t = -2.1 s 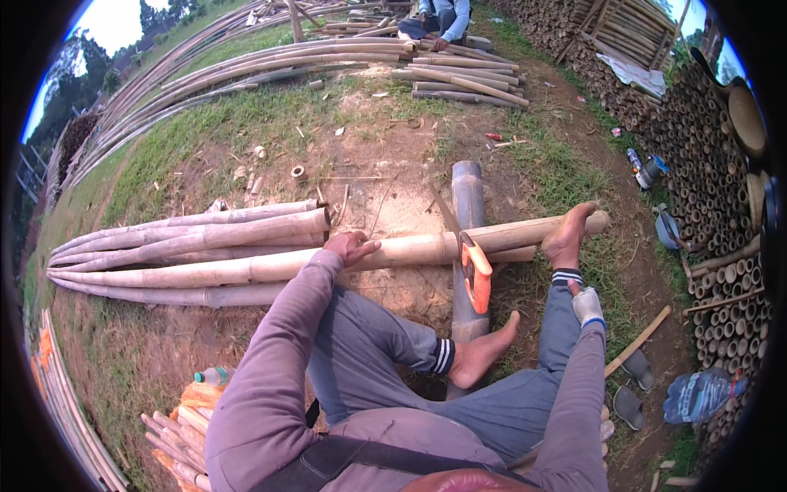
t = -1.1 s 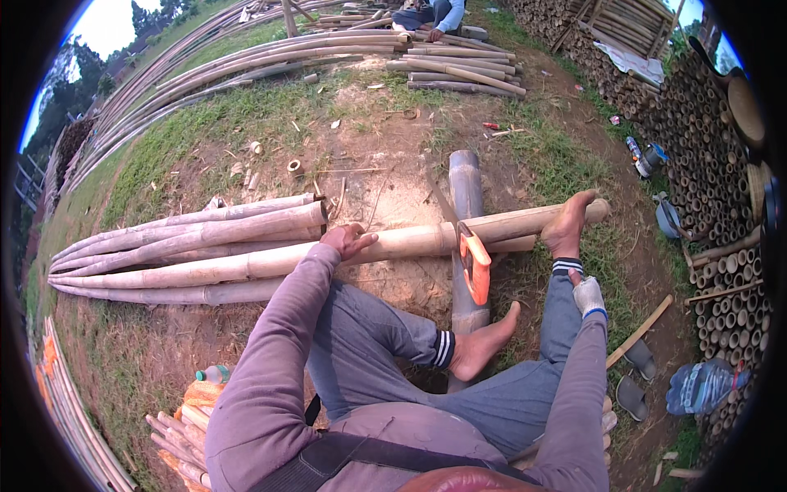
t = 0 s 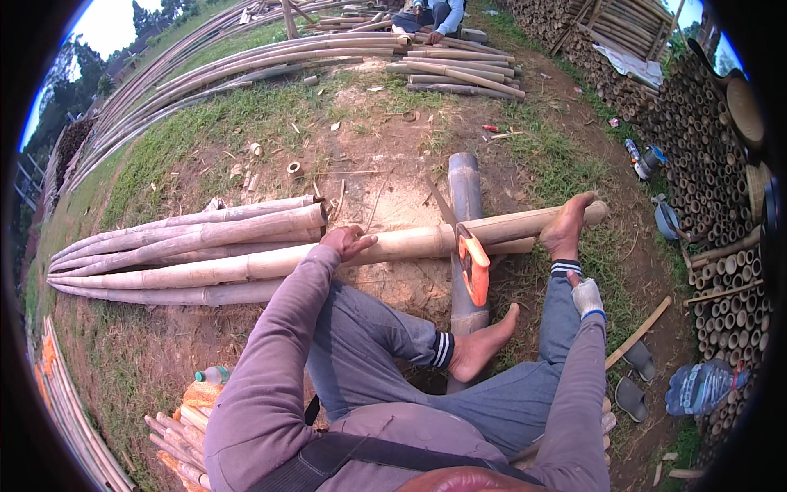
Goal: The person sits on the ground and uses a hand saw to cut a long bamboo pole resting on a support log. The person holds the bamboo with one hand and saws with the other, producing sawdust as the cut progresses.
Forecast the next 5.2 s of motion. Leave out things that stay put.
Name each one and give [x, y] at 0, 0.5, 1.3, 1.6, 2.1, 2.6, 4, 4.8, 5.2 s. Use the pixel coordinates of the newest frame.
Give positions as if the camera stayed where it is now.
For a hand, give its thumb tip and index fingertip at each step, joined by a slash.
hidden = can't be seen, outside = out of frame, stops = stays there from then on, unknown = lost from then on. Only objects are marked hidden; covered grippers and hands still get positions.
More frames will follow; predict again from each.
left hand: [376, 240]/[359, 234] [375, 239]/[358, 234] [375, 239]/[359, 233] [375, 240]/[359, 234] [374, 241]/[358, 232] [418, 264]/[407, 226] [411, 263]/[407, 231] stops

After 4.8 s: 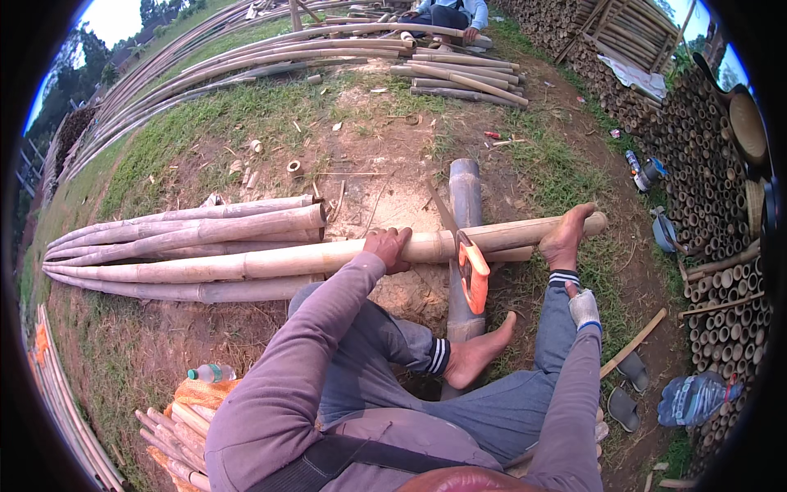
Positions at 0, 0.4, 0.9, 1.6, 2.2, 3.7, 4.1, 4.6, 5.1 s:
right hand: [568, 282]/[580, 294] [568, 281]/[579, 295] [568, 281]/[579, 295] [567, 281]/[580, 292] [568, 281]/[580, 293] [569, 287]/[578, 297] [568, 283]/[581, 293] [561, 281]/[580, 278] [552, 289]/[574, 278]

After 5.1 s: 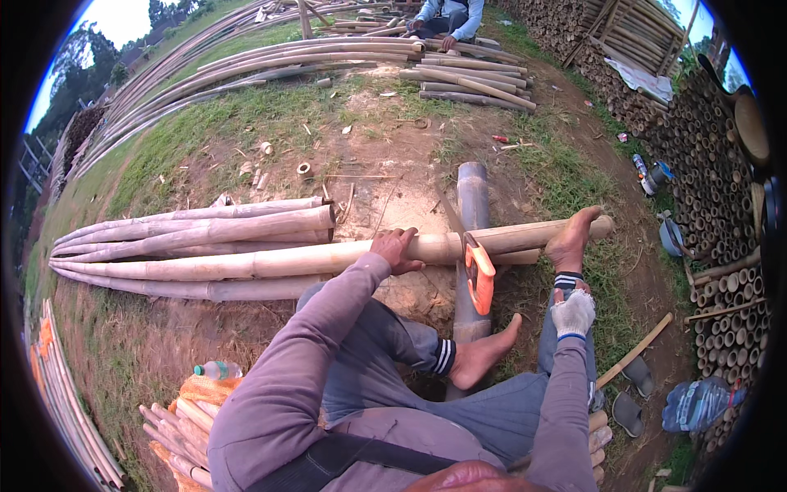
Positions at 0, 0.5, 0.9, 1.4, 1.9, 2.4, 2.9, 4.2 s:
left hand: [419, 263]/[412, 228] [283, 34]/[324, 49] outside/[355, 23] [268, 64]/[295, 74] [423, 274]/[422, 230] [421, 271]/[412, 241] stops
right hand: [558, 292]/[579, 281] [557, 293]/[578, 281] [560, 296]/[582, 284] [556, 295]/[578, 283] [467, 294]/[490, 273] [471, 276]/[479, 269] stops

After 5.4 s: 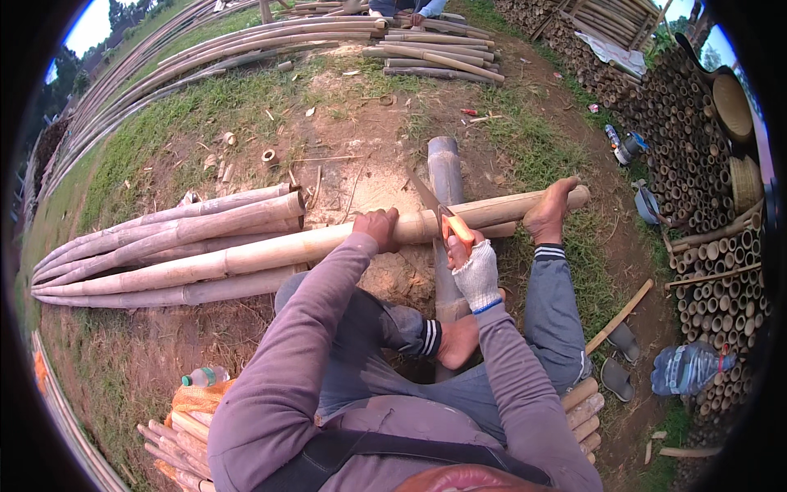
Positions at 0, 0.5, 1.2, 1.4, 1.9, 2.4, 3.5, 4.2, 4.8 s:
hand saw with orange handle: [445, 216] [464, 262] [473, 301] [463, 265] [478, 308] [470, 290] [446, 231] stops
right hand: [449, 237]/[454, 237] [480, 296]/[487, 288] [492, 342]/[495, 335] [472, 298]/[480, 294] [483, 345]/[488, 338] [489, 334]/[493, 328] [555, 245]/[571, 244] [553, 251]/[563, 265] [554, 252]/[564, 264]

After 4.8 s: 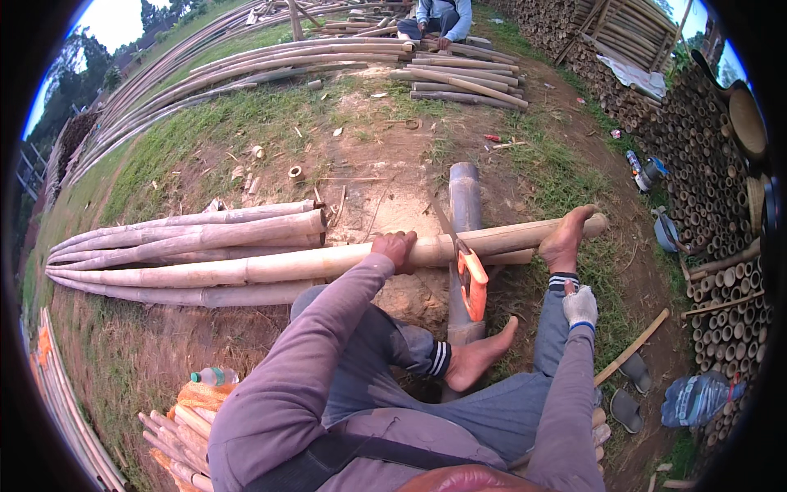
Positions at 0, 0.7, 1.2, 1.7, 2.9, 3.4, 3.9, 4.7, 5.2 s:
left hand: [413, 267]/[407, 243] [413, 269]/[409, 243] [409, 272]/[406, 241] [479, 41]/[473, 2] [381, 297]/[381, 280] [383, 297]/[383, 279] [392, 277]/[394, 257] [404, 270]/[403, 241] [404, 272]/[403, 241]
right hand: [569, 281]/[578, 294] [568, 281]/[579, 293] [566, 281]/[582, 285] [607, 92]/[647, 69] [553, 292]/[580, 289] stops

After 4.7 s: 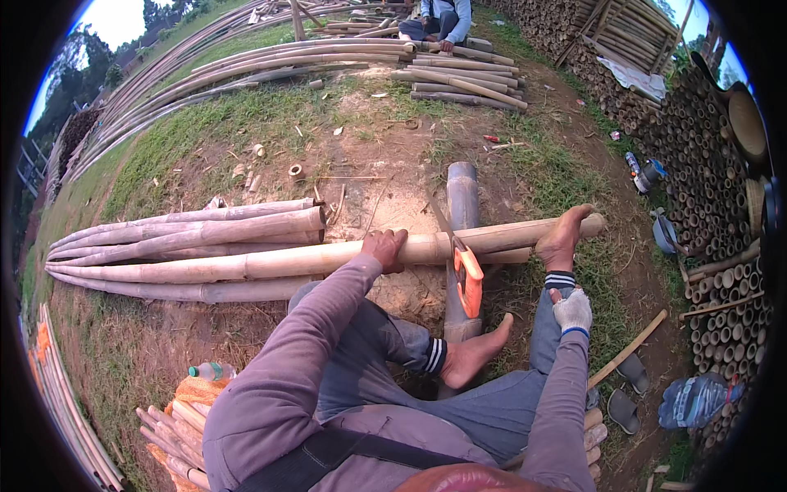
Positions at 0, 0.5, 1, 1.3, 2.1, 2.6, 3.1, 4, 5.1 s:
right hand: [553, 292]/[580, 287] [553, 292]/[579, 287] [553, 292]/[580, 288] [553, 292]/[579, 288] [554, 292]/[580, 287] [553, 292]/[580, 288] [554, 293]/[580, 288] [553, 292]/[580, 288] [457, 284]/[474, 269]

